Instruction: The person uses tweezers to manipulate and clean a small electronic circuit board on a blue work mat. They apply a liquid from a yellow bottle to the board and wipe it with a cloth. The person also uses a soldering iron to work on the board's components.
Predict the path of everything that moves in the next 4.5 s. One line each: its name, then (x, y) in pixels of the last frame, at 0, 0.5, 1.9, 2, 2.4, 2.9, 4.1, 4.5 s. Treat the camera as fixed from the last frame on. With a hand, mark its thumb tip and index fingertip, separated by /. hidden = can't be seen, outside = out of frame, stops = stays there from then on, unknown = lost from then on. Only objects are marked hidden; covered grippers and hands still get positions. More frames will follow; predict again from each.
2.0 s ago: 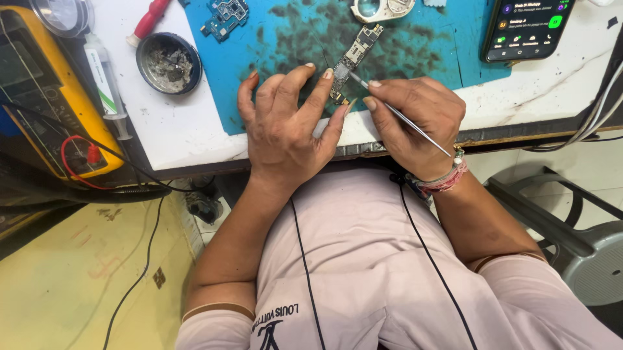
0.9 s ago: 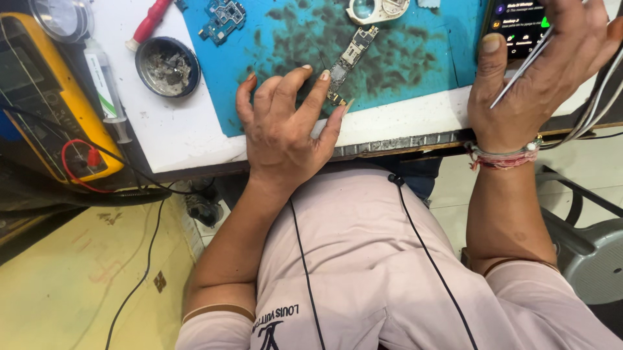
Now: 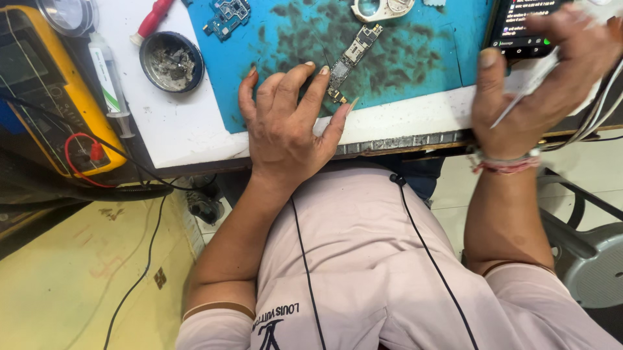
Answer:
metal tweezers: (533, 82) (542, 70) (400, 110) (400, 110) (399, 113) (400, 112) (398, 105) (395, 107)
right hand: (479, 57)/(538, 19) (475, 64)/(553, 11) (370, 99)/(374, 80) (371, 100)/(373, 84) (372, 100)/(370, 87) (371, 101)/(369, 87) (370, 95)/(369, 83) (367, 97)/(365, 84)

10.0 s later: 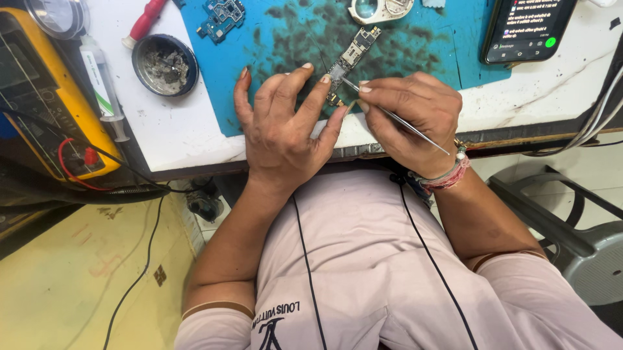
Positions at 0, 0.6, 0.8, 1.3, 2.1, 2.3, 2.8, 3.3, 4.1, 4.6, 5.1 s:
metal tweezers: (395, 117) (390, 118) (390, 117) (393, 114) (408, 124) (416, 120) (418, 120) (419, 122) (396, 112) stops
left hand: (342, 110)/(325, 79) (343, 110)/(326, 80) (343, 111)/(325, 80) (343, 111)/(326, 81) (338, 119)/(338, 109) (344, 124)/(337, 110) (345, 127)/(337, 121) (351, 135)/(337, 129) (346, 109)/(320, 79) stops
right hand: (368, 104)/(365, 90) (363, 104)/(360, 90) (364, 104)/(360, 90) (362, 102)/(362, 87) (363, 139)/(369, 118) (371, 132)/(378, 111) (373, 134)/(384, 117) (377, 133)/(384, 111) (367, 102)/(378, 87) (367, 101)/(375, 94) (367, 101)/(376, 95)

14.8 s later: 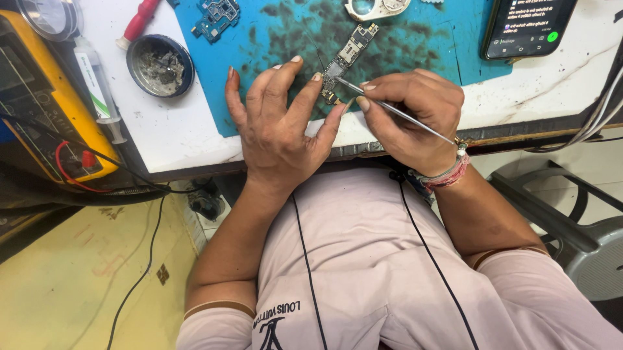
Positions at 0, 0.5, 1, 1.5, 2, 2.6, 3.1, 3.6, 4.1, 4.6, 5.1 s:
metal tweezers: (395, 111) (399, 105) (407, 114) (409, 95) (500, 93) (483, 110) (392, 107) (393, 111) (393, 112) (397, 111) (398, 107)
long narrow circuit board: (345, 61) (344, 61) (344, 59) (344, 59) (344, 59) (344, 59) (345, 59) (345, 58) (360, 64) (363, 69) (357, 64)
left hand: (341, 108)/(317, 78) (341, 106)/(317, 77) (335, 109)/(334, 102) (343, 107)/(313, 77) (341, 105)/(316, 76) (339, 107)/(316, 77) (339, 103)/(317, 74) (339, 103)/(317, 73) (331, 95)/(326, 61) (310, 92)/(335, 53) (330, 99)/(330, 74)
right hand: (364, 97)/(373, 91) (364, 95)/(374, 87) (359, 116)/(370, 103) (381, 93)/(390, 79) (458, 64)/(496, 25) (459, 85)/(485, 41) (361, 98)/(364, 79) (363, 101)/(361, 88) (363, 100)/(367, 91) (369, 97)/(371, 90) (369, 93)/(371, 85)

